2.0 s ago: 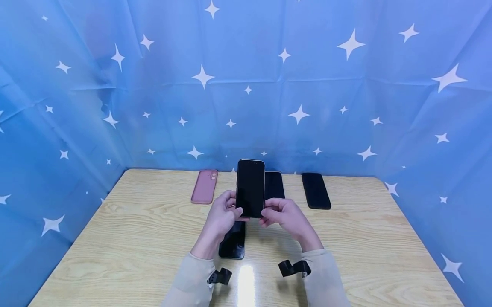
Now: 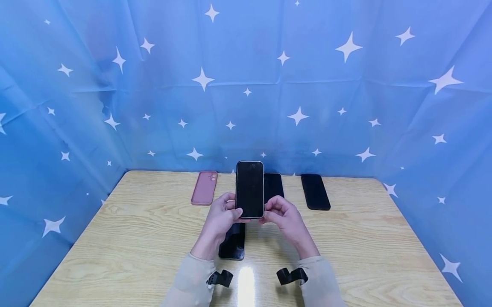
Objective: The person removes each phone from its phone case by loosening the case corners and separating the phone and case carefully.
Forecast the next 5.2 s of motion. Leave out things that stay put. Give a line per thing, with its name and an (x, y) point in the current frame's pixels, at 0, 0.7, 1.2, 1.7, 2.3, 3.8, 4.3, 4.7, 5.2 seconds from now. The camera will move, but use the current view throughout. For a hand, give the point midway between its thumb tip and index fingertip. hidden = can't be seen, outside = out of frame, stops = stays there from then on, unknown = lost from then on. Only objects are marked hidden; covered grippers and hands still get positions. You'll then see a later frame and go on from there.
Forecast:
black-screen smartphone: (250, 189) (253, 194) (253, 193) (259, 194) (259, 196) (266, 210) (266, 221) (270, 228) (272, 234)
black phone case: (249, 189) (251, 193) (251, 193) (243, 189) (240, 189) (237, 184) (235, 182) stops
left hand: (248, 205) (251, 208) (252, 208) (247, 205) (243, 203) (236, 196) (233, 194) stops
right hand: (271, 212) (268, 217) (269, 216) (272, 217) (274, 215) (281, 230) (282, 242) (285, 248) (286, 254)

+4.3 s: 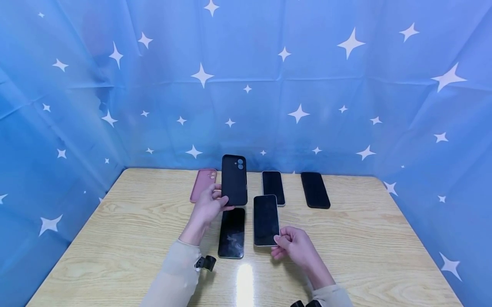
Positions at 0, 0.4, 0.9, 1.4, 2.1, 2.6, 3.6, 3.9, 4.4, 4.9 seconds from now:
black-screen smartphone: (266, 220) (269, 227) (271, 233) stops
right hand: (282, 241) (285, 247) (286, 253) (288, 255) (292, 256) (295, 249) (293, 222) (294, 217) (296, 213) (298, 212)

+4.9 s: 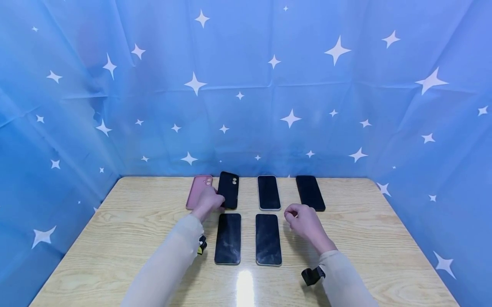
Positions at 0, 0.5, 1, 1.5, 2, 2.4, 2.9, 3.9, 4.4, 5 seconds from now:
left hand: (224, 198) (226, 200) (228, 190) (238, 188) (244, 191) (246, 192) (245, 192) (249, 194) (253, 194) (258, 198)
right hand: (293, 215) (297, 211) (295, 208) (291, 207) (289, 207) (290, 207) (288, 203) (285, 200) (284, 199) (279, 196)

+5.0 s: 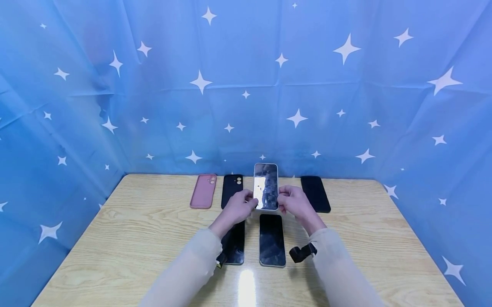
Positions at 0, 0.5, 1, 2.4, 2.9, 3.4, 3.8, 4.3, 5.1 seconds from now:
black-screen smartphone: (266, 187) (264, 189) (262, 194) (269, 208) (268, 209) (269, 210) (270, 209) (269, 208) (263, 197)
light blue phone case: (266, 188) (264, 190) (262, 195) (269, 209) (268, 210) (269, 211) (270, 210) (269, 208) (262, 197)
left hand: (263, 199) (262, 205) (261, 208) (263, 224) (263, 225) (263, 226) (263, 225) (263, 224) (259, 215)
right hand: (284, 196) (282, 201) (281, 206) (289, 187) (291, 187) (290, 189) (290, 187) (289, 187) (281, 199)

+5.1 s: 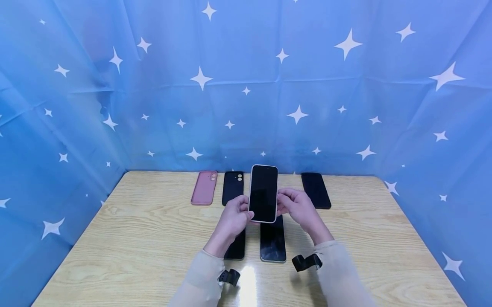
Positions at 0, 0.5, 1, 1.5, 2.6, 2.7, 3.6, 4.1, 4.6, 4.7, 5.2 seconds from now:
black-screen smartphone: (264, 194) (261, 191) (262, 190) (263, 191) (263, 192) (263, 192) (267, 194) (269, 194) (272, 194) (273, 194) (281, 193)
right hand: (281, 196) (278, 207) (279, 213) (279, 214) (284, 214) (284, 215) (281, 218) (286, 215) (289, 214) (290, 214) (298, 214)

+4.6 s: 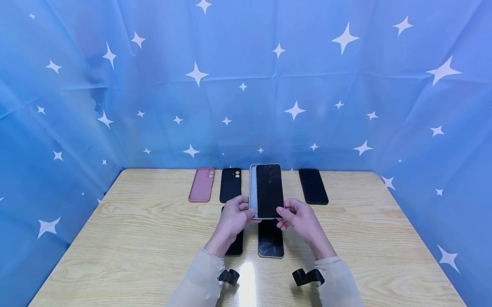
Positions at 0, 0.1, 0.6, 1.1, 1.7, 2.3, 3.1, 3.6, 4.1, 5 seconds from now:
black-screen smartphone: (270, 191) (270, 191) (278, 190) (285, 193) (294, 202) (300, 210) (304, 225) (306, 231) (306, 234) (307, 235)
light blue phone case: (255, 191) (255, 191) (257, 190) (258, 190) (257, 188) (254, 185) (253, 185) (254, 183) (253, 183) (257, 180)
left hand: (261, 207) (260, 207) (257, 205) (258, 205) (255, 203) (253, 201) (252, 198) (253, 197) (252, 197) (255, 193)
right hand: (286, 210) (287, 210) (295, 210) (302, 214) (311, 222) (315, 230) (321, 243) (322, 251) (325, 255) (328, 253)

